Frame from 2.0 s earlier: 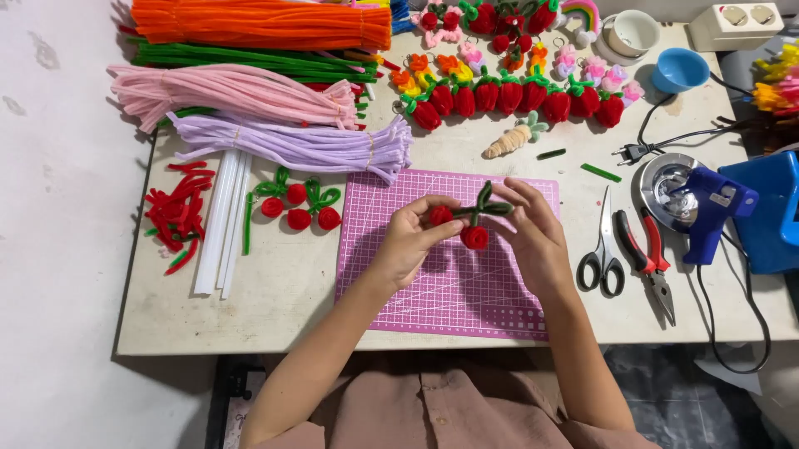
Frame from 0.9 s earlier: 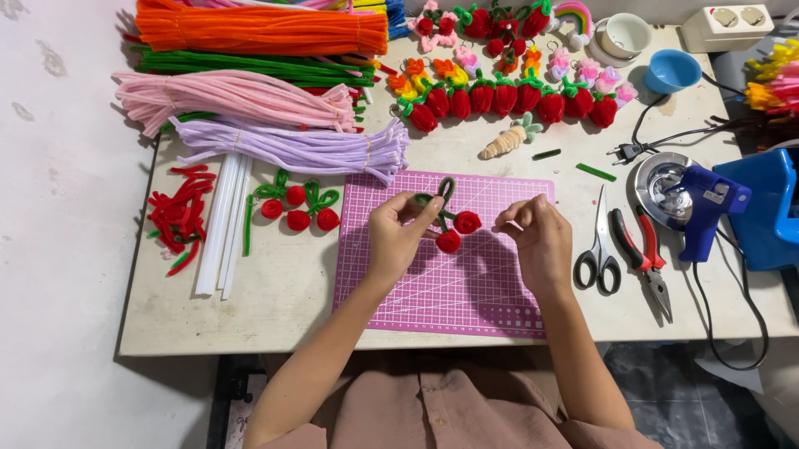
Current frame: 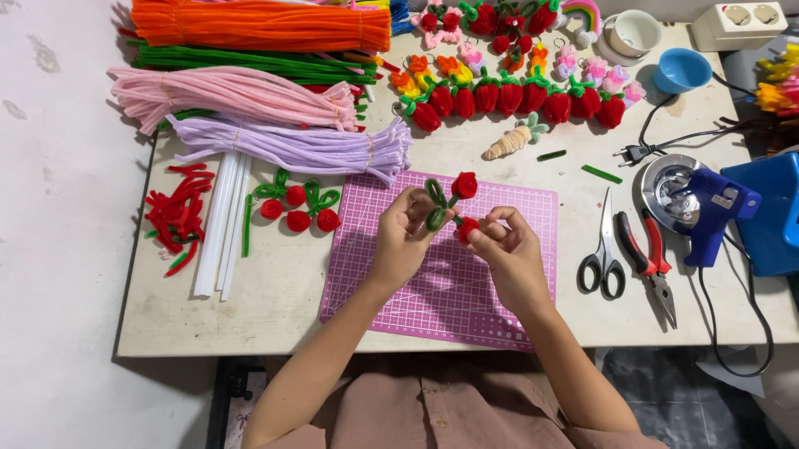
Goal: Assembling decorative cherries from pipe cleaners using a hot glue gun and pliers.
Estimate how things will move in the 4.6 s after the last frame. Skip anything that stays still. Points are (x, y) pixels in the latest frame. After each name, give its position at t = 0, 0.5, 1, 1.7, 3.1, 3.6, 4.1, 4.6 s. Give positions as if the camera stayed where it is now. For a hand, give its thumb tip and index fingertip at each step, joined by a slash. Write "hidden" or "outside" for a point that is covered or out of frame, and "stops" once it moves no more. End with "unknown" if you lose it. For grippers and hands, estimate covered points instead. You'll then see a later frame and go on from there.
pipe cleaner cherries with dark green stem: (452, 207) (455, 217) (457, 218) (450, 222) (457, 223) (458, 226) (462, 239) (460, 219)
left hand: (456, 215)/(443, 206) (456, 213)/(453, 205) (452, 210)/(450, 205) (453, 215)/(450, 210) (458, 208)/(456, 203) (454, 203)/(459, 209) (464, 221)/(460, 207) (457, 220)/(449, 198)
right hand: (472, 233)/(490, 223) (470, 236)/(493, 218) (471, 235)/(488, 222) (626, 143)/(617, 147) (704, 39)/(716, 35) (602, 115)/(599, 98) (474, 207)/(477, 189) (482, 198)/(474, 184)

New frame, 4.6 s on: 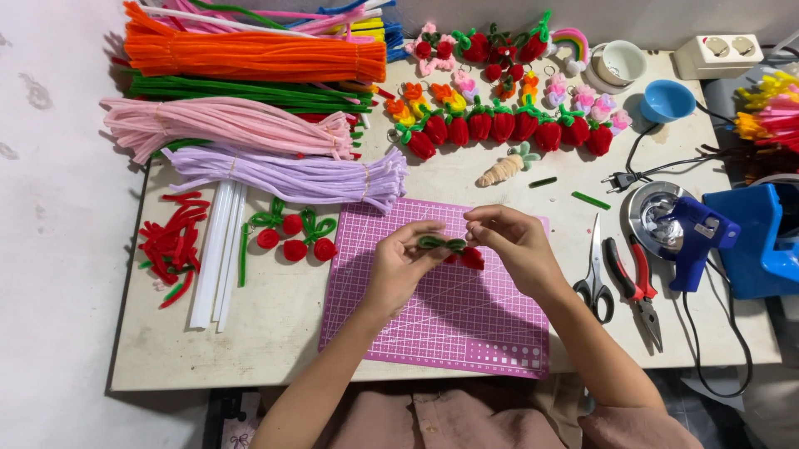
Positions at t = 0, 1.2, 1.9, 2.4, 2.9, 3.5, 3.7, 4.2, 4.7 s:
pipe cleaner cherries with dark green stem: (454, 251) (442, 270) (441, 275) (444, 273) (440, 274) (442, 282) (445, 283) (445, 282) (448, 272)
left hand: (451, 252)/(443, 229) (449, 243)/(449, 234) (449, 248)/(452, 241) (449, 248)/(451, 241) (454, 248)/(454, 242) (452, 251)/(452, 253) (451, 251)/(450, 253) (451, 252)/(453, 252) (449, 249)/(450, 240)
right hand: (475, 229)/(467, 215) (460, 243)/(460, 240) (459, 245)/(458, 242) (469, 242)/(468, 249) (455, 248)/(455, 243) (460, 245)/(458, 248) (461, 246)/(457, 249) (464, 245)/(456, 248) (714, 76)/(700, 97)

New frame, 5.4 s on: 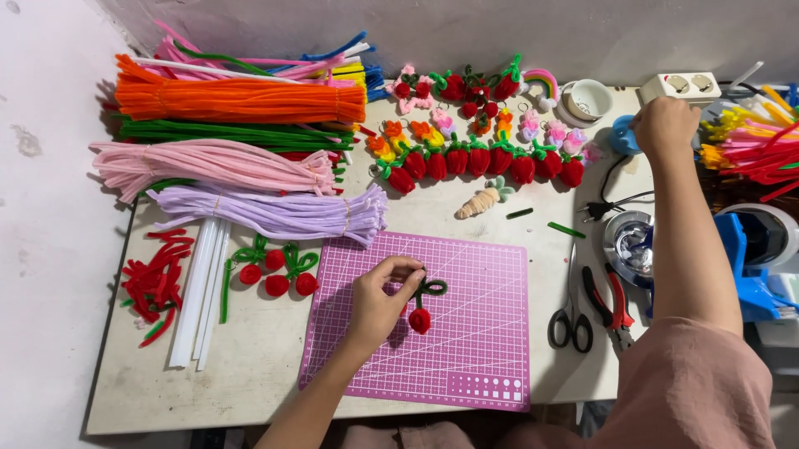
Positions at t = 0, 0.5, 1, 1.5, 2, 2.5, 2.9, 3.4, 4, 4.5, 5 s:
pipe cleaner cherries with dark green stem: (422, 299) (419, 299) (419, 299) (418, 301) (418, 302) (425, 307) (426, 315) (424, 317) (412, 319) (395, 305) (399, 295)
left hand: (421, 277)/(421, 267) (420, 276)/(420, 266) (419, 277)/(419, 267) (418, 278)/(418, 268) (418, 277)/(418, 269) (428, 286)/(425, 273) (429, 291)/(426, 276) (430, 294)/(427, 280) (425, 294)/(424, 281) (407, 283)/(411, 267) (404, 270)/(409, 256)
right hand: (635, 122)/(638, 124) (637, 134)/(639, 140) (651, 128)/(637, 127) (649, 134)/(642, 127) (664, 122)/(677, 113) (459, 262)/(472, 264) (438, 279)/(458, 294) (438, 281)/(457, 303) (443, 309)/(448, 317) (607, 90)/(593, 87) (593, 103)/(583, 101)

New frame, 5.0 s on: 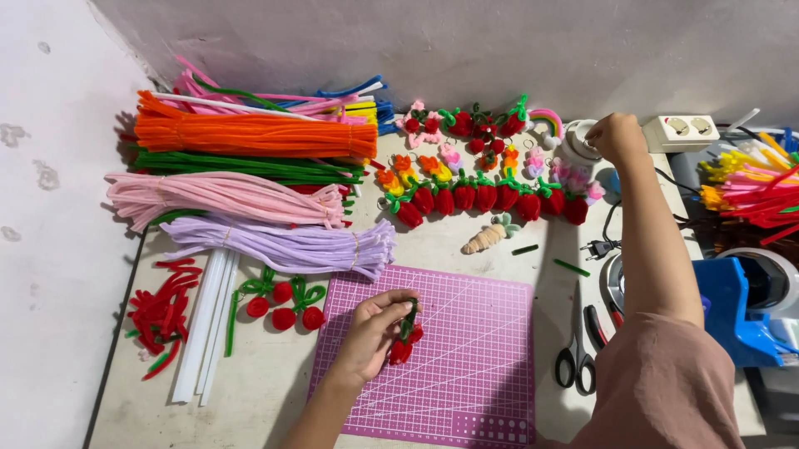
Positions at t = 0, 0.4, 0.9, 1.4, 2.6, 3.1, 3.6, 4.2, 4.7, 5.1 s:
pipe cleaner cherries with dark green stem: (406, 334) (406, 336) (406, 326) (405, 332) (426, 339) (427, 343) (414, 377) (420, 384) stops
small metal key ring: hidden (592, 140) (581, 133) (439, 343) (440, 348) (438, 345) (445, 343) (444, 355) stops
left hand: (411, 309)/(417, 294) (411, 311)/(415, 297) (416, 317)/(406, 289) (429, 345)/(413, 352) (435, 348)/(431, 344) (434, 345)/(430, 342) (425, 344)/(422, 347) (430, 348)/(429, 350) (431, 346)/(430, 351) (437, 354)/(434, 358)
right hand: (596, 140)/(587, 138) (599, 136)/(598, 133) (576, 132)/(588, 124) (448, 345)/(456, 330) (447, 347)/(444, 341) (443, 345)/(440, 339) (451, 348)/(456, 336) (446, 352)/(474, 336) (440, 348)/(474, 334) (446, 353)/(467, 308)

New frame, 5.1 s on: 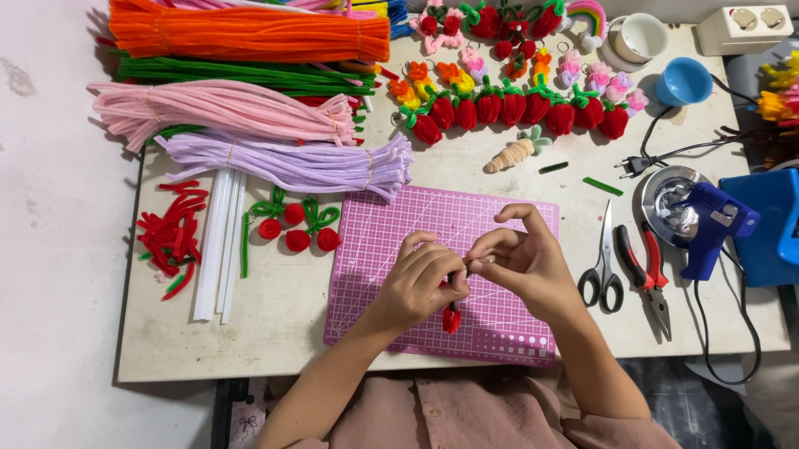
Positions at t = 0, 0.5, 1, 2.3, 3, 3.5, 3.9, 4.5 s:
pipe cleaner cherries with dark green stem: (452, 299) (455, 303) (459, 300) (462, 312) stops
red and black pliers: (648, 279) (648, 279) (645, 269) (636, 340) (576, 337) (581, 330) (579, 329) (582, 339)
small metal key ring: (471, 266) (474, 280) (471, 283) (481, 288) hidden hidden hidden hidden
left hand: (466, 265)/(464, 270) (470, 280)/(466, 285) (465, 281)/(460, 284) (476, 288)/(469, 291) (484, 288)/(475, 288) stops
right hand: (474, 267)/(498, 220) (477, 250)/(480, 225) (639, 267)/(657, 267) (741, 425)/(623, 375) outside/(563, 363) outside/(569, 350) (696, 436)/(566, 350) (647, 394)/(584, 355)

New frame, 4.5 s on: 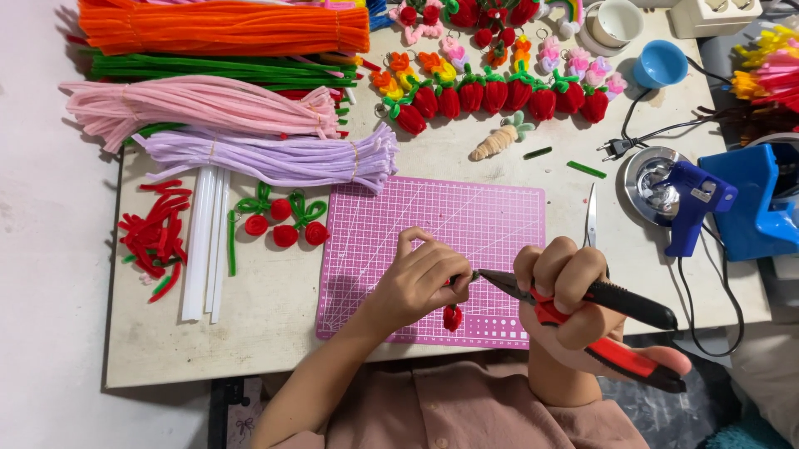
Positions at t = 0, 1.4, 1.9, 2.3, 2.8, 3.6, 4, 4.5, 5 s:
pipe cleaner cherries with dark green stem: (452, 299) (457, 300) (466, 295) (475, 320) (474, 318) (472, 302) (473, 283) (464, 284) (457, 291)
red and black pliers: (564, 308) (553, 309) (566, 302) (582, 290) (587, 289) (585, 279) (532, 279) (528, 264) (545, 260)
small metal key ring: hidden hidden hidden hidden hidden hidden (474, 270) (485, 259) (479, 264)
left hand: (477, 272)/(466, 277) (472, 268)/(469, 273) (476, 273)/(476, 273) (478, 290)/(490, 280) (479, 307)/(474, 294) (474, 291)/(476, 271) (472, 280)/(467, 266) (476, 275)/(470, 251) (477, 271)/(480, 257)
right hand: (631, 361)/(569, 329) (568, 339)/(544, 338) (625, 341)/(569, 339) (653, 302)/(605, 316) (596, 287)/(615, 300) (603, 333)/(564, 313) (476, 274)/(477, 261) (496, 253)/(493, 252) (536, 247)/(540, 246)

